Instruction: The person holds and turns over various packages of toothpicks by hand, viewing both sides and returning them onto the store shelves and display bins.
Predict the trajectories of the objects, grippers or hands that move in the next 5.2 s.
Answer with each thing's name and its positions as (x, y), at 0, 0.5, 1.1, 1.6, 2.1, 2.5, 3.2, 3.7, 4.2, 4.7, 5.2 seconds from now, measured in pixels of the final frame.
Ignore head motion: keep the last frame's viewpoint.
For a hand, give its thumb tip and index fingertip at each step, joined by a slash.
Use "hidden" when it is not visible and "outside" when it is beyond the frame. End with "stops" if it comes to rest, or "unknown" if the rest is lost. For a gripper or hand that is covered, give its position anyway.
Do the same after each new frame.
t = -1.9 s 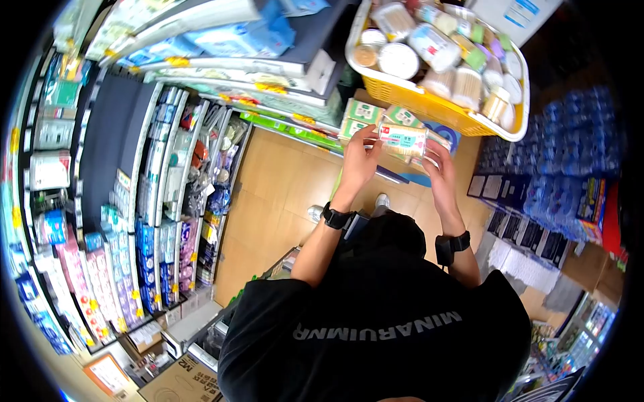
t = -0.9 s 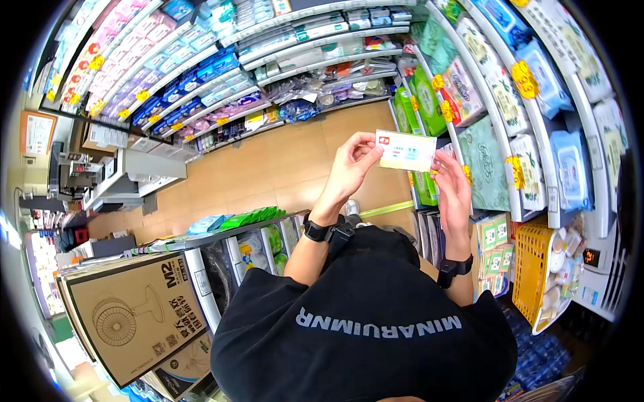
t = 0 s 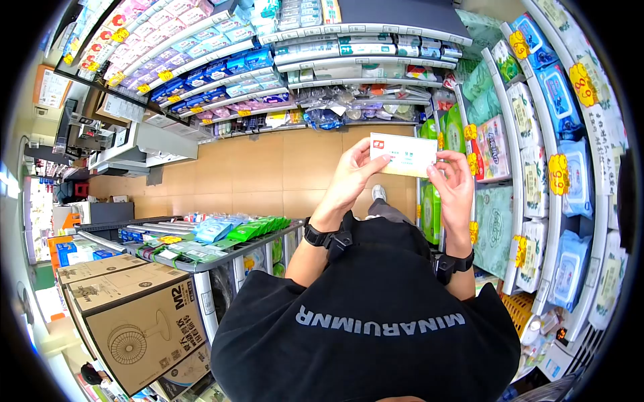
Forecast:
toothpick pack with teal header: (404, 155) (431, 106) (448, 81) (454, 87) (462, 86) (460, 88) (452, 91) (451, 89) (452, 91) stops
left hand: (388, 157)/(387, 143) (425, 109)/(422, 97) (448, 93)/(443, 79) (437, 94)/(432, 72) (445, 93)/(437, 67) (441, 93)/(436, 68) (432, 76)/(429, 76) (428, 70)/(428, 76) (429, 71)/(432, 77) stops
right hand: (429, 171)/(438, 155) (451, 115)/(460, 102) (456, 99)/(453, 84) (471, 97)/(468, 85) (481, 95)/(477, 83) (479, 98)/(475, 86) (472, 104)/(468, 90) (471, 104)/(467, 90) (471, 108)/(467, 94) (477, 109)/(472, 93) (477, 111)/(473, 95)

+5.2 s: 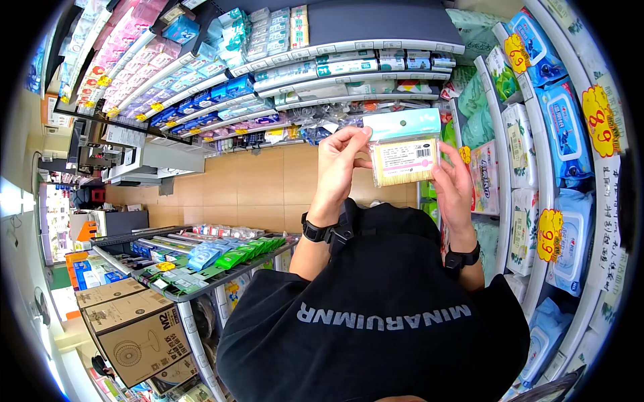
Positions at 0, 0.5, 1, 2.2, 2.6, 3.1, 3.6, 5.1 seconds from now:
toothpick pack with teal header: (404, 149) (400, 151) (407, 157) (383, 158) (380, 156) (351, 139) (313, 79) (304, 17)
left hand: (366, 131)/(373, 135) (362, 135)/(369, 138) (369, 143)/(380, 140) (356, 145)/(363, 141) (362, 147)/(365, 135) (333, 144)/(329, 129) (295, 83)/(293, 74) (283, 24)/(287, 23)
right hand: (435, 167)/(435, 142) (431, 167)/(429, 144) (434, 163)/(430, 146) (411, 187)/(393, 172) (409, 173)/(411, 140) (371, 154)/(370, 128) (324, 83)/(325, 68) (306, 11)/(308, 9)

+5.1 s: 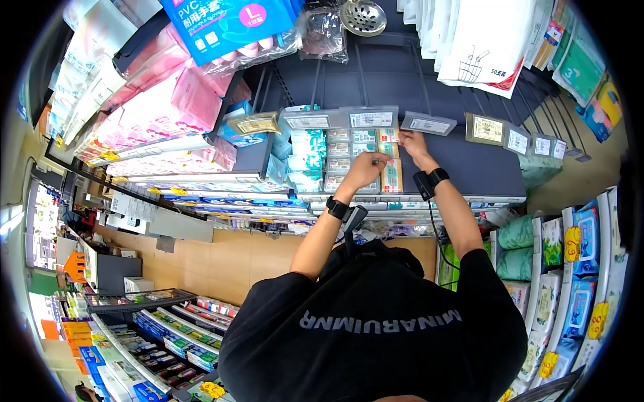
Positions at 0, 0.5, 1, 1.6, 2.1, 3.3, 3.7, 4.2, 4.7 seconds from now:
toothpick pack with teal header: (387, 136) (388, 136) (387, 135) (384, 123) stops
left hand: (385, 163)/(387, 160) (373, 164)/(378, 158) (366, 162)/(372, 159) (368, 178)/(375, 172) (387, 193)/(392, 184) (462, 331)/(466, 320) (470, 367)/(474, 355) outside/(462, 400) outside
right hand: (398, 134)/(397, 130) (393, 133)/(397, 127) (391, 132)/(397, 126) (428, 182)/(424, 167) (435, 202)/(431, 185) (499, 346)/(506, 328) (497, 378)/(505, 361) outside/(488, 401) outside

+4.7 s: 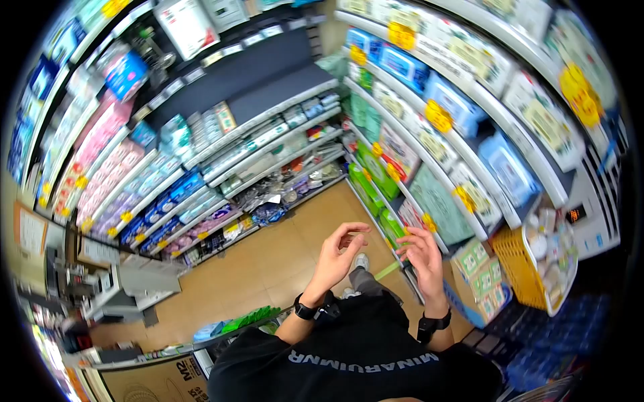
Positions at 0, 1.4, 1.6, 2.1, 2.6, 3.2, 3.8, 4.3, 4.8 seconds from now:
left hand: (363, 237)/(366, 228) (506, 304)/(508, 297) (504, 307)/(505, 297) (495, 310)/(499, 295) (497, 310)/(502, 292) (499, 309)/(499, 290) (497, 309)/(499, 290) (502, 305)/(504, 287) (511, 298)/(512, 286)
right hand: (409, 251)/(410, 230) (509, 317)/(511, 312) (503, 312)/(506, 308) (497, 309)/(500, 305) (498, 310)/(501, 306) (499, 309)/(502, 305) (498, 308)/(503, 304) (503, 309)/(507, 305) (513, 320)/(518, 314)

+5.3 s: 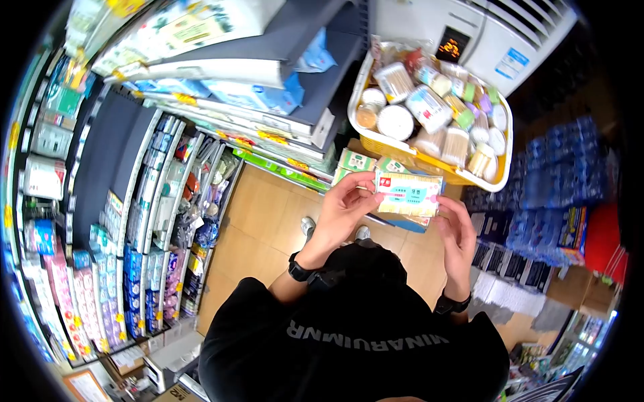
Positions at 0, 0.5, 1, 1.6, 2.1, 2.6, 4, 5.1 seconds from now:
toothpick pack with teal header: (408, 195) (276, 195) (175, 228) (138, 232) (133, 229) (126, 213) (140, 176) (135, 181)
left hand: (381, 199)/(377, 178) (255, 212)/(250, 196) (171, 246)/(171, 235) (137, 246)/(138, 238) (132, 241)/(135, 231) (128, 222)/(131, 214) (136, 195)/(126, 190) (121, 193)/(126, 192)
right hand: (439, 222)/(440, 202) (323, 202)/(308, 182) (194, 215)/(182, 208) (146, 222)/(138, 218) (140, 222)/(130, 218) (132, 219)/(125, 209) (148, 162)/(146, 154) (146, 169)/(141, 161)

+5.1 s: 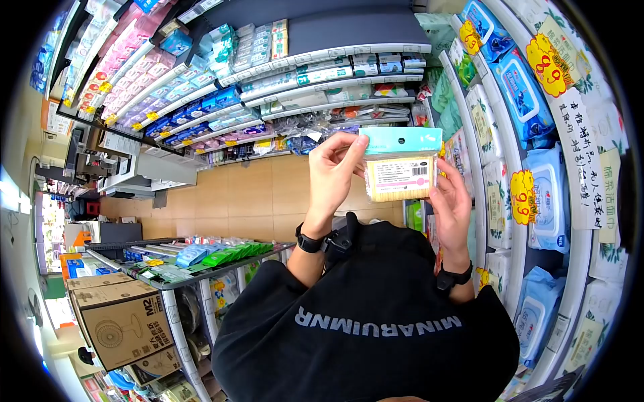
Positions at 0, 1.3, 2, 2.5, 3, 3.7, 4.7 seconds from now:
toothpick pack with teal header: (401, 166) (404, 167) (413, 159) (393, 167) (374, 163) (339, 143) (269, 43)
left hand: (364, 139)/(367, 144) (371, 147)/(372, 145) (387, 168)/(393, 156) (376, 167)/(379, 158) (359, 168)/(364, 160) (325, 152)/(323, 143) (260, 48)/(260, 46)
right hand: (433, 188)/(434, 159) (435, 184)/(437, 157) (438, 183)/(440, 160) (413, 197)/(395, 183) (401, 179)/(406, 149) (359, 153)/(359, 133) (278, 42)/(280, 39)

